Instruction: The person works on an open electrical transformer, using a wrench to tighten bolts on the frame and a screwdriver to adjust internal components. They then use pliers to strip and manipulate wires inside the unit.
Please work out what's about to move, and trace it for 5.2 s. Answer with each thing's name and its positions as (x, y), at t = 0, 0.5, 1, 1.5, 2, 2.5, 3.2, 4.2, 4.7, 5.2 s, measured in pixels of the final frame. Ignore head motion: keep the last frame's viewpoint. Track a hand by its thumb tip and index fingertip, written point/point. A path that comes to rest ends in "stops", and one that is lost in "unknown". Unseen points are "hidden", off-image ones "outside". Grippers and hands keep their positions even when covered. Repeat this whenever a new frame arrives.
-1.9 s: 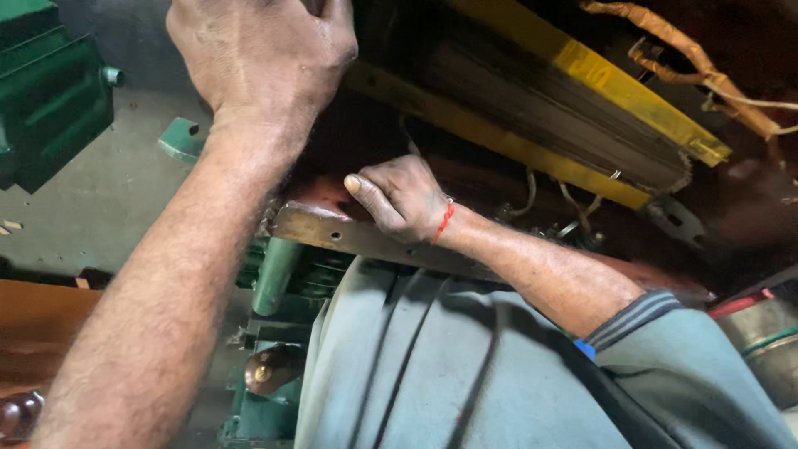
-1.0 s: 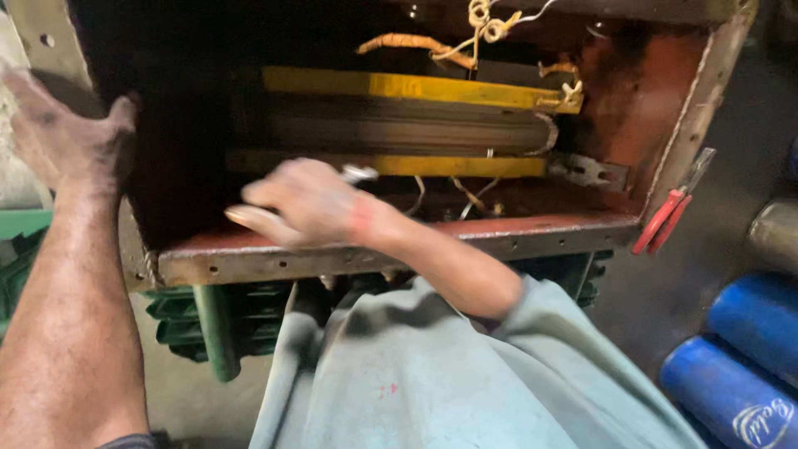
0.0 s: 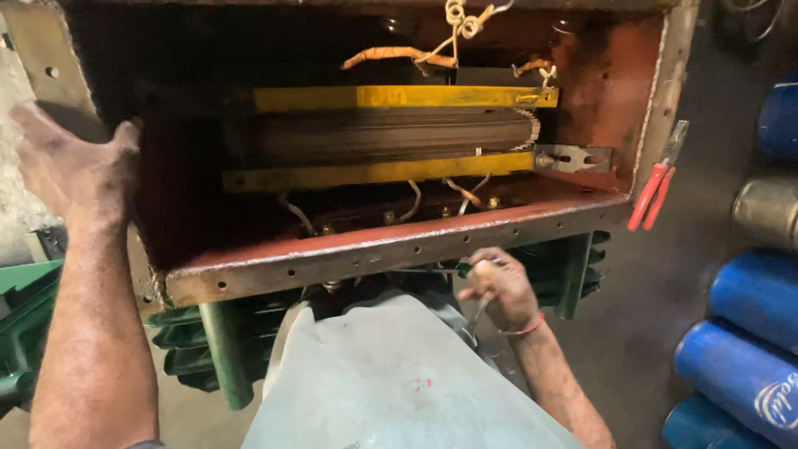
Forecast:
silver open-ended wrench: (481, 303) (491, 298) (578, 206) (578, 198) (584, 198) stops
left hand: (130, 130)/(31, 111) (120, 129)/(102, 149) unknown
right hand: (479, 265)/(470, 263) (495, 268)/(481, 275) (554, 177)/(559, 180) (552, 177)/(555, 175) (564, 181)/(562, 180) (562, 184)/(568, 182) (561, 183)/(562, 182) (568, 189)/(572, 181) (563, 194)/(568, 185) (561, 180)/(561, 180)

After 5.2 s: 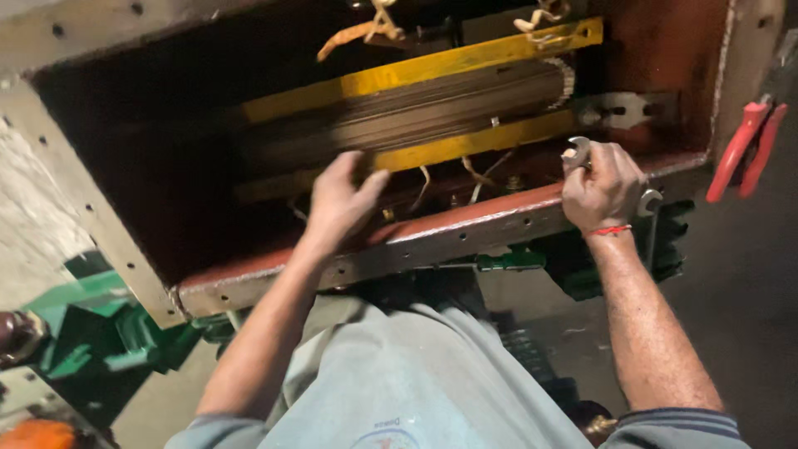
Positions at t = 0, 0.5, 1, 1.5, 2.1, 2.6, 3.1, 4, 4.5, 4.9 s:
silver open-ended wrench: (614, 177) (609, 167) (624, 158) (619, 157) (604, 165) (611, 182) stops
left hand: (380, 174)/(364, 156) (163, 256)/(145, 255) (162, 256)/(146, 254) (162, 257)/(148, 258) (171, 262)/(153, 262) (142, 167)/outside (150, 148)/(42, 139) outside/(136, 435) outside outside
right hand: (579, 153)/(579, 153) (586, 156)/(588, 155) (604, 158)/(609, 161) (592, 150)/(601, 160) (576, 151)/(582, 154) (580, 159)/(582, 157) (577, 157)/(577, 157) (581, 156)/(589, 160) stops

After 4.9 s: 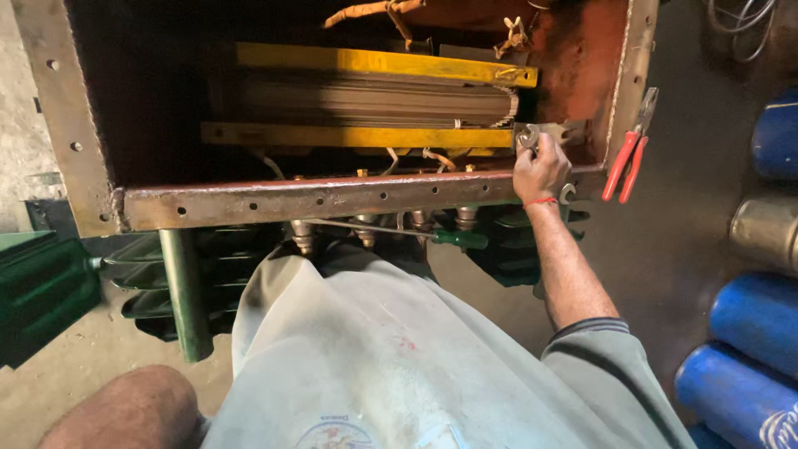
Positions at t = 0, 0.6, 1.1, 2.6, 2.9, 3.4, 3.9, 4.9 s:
silver open-ended wrench: (546, 165) (548, 166) (523, 298) (396, 325) (397, 331) (392, 303) (343, 289) (285, 267)
long green-handled screwdriver: (399, 231) (399, 231) (399, 231) (408, 237) (398, 222) (401, 215) (397, 218) (371, 292)
left hand: (296, 346)/(205, 282) (373, 441)/(295, 387) (409, 377)/(370, 343) (406, 318)/(404, 318) (404, 315)/(399, 315) (402, 286)/(397, 289) (355, 273)/(352, 281) (296, 245)/(308, 259)
right hand: (526, 142)/(530, 143) (524, 147)/(528, 148) (513, 294)/(507, 284) (479, 267)/(488, 254) (463, 246)/(471, 224) (462, 242)/(471, 217) (457, 242)/(473, 218) (435, 328)/(438, 310)

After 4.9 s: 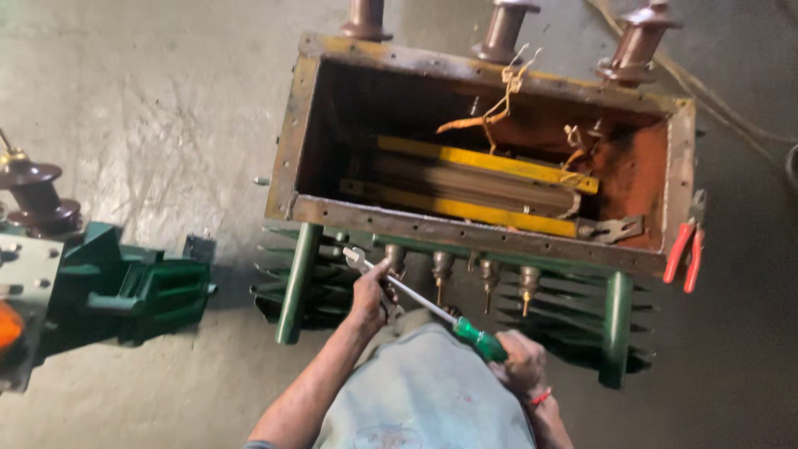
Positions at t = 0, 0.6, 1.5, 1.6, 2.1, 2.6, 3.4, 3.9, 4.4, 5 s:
silver open-ended wrench: (372, 278) (409, 279) (382, 381) (374, 376) outside outside (13, 270) outside (41, 48) outside
long green-handled screwdriver: (436, 309) (463, 318) (446, 317) (441, 308) (296, 347) (249, 272) (194, 188) (125, 106) (102, 30) outside
left hand: (384, 263)/(390, 276) (432, 274)/(438, 287) (405, 375)/(403, 375) (394, 379)/(391, 376) outside (117, 447)/(126, 442) (7, 249)/(31, 244) outside/(14, 101) (51, 38)/(62, 43) outside
right hand: (489, 358)/(494, 338) (489, 351)/(488, 319) (461, 345)/(471, 333) (448, 338)/(458, 331) (312, 383)/(318, 378) (267, 315)/(267, 308) (202, 237)/(209, 231) (135, 157)/(149, 154) (119, 80)/(134, 81) outside

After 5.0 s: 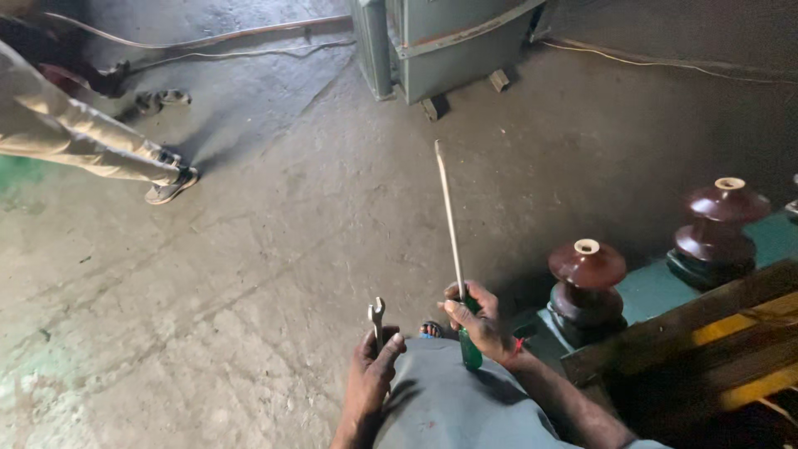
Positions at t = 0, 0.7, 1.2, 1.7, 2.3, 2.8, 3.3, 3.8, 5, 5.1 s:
silver open-ended wrench: (379, 343) (381, 100) (407, 66) outside outside outside outside outside outside outside
long green-handled screwdriver: (456, 258) (508, 68) (522, 18) outside outside outside stops
left hand: (397, 336)/(398, 333) (389, 92)/(391, 96) (412, 52)/(417, 62) outside outside outside outside outside outside outside
right hand: (447, 303)/(447, 297) (496, 119)/(495, 121) (517, 51)/(512, 57) outside outside outside outside outside outside outside

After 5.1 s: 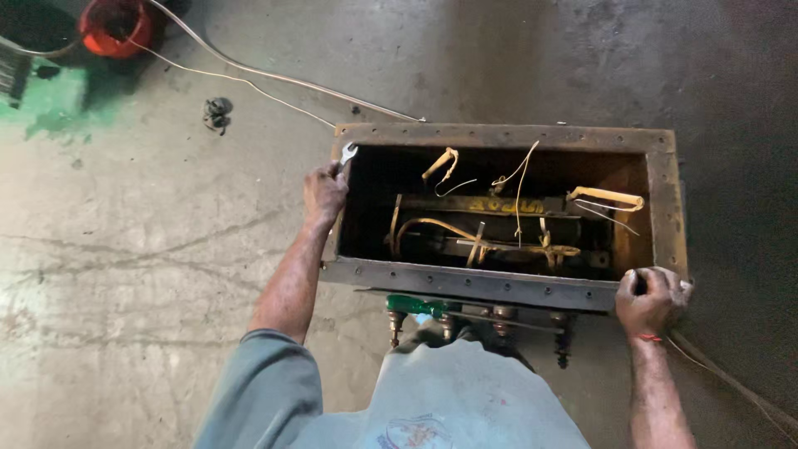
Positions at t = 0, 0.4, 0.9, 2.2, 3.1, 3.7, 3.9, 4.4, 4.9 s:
silver open-ended wrench: (335, 175) (349, 143) (351, 138) (339, 161) stops
left hand: (343, 172)/(342, 166) (354, 143)/(349, 133) (355, 138)/(349, 130) (427, 208)/(418, 201) (426, 220)/(420, 209) (418, 224)/(397, 229) (418, 223)/(402, 230) (420, 219)/(401, 224) (402, 229)/(388, 230)
right hand: (637, 274)/(640, 277) (646, 280)/(649, 282) (647, 277)/(651, 282) (647, 288)/(647, 284) (625, 264)/(625, 257) (547, 230)/(551, 220) (533, 235)/(532, 231) (553, 236)/(550, 233) (528, 257)/(530, 246)

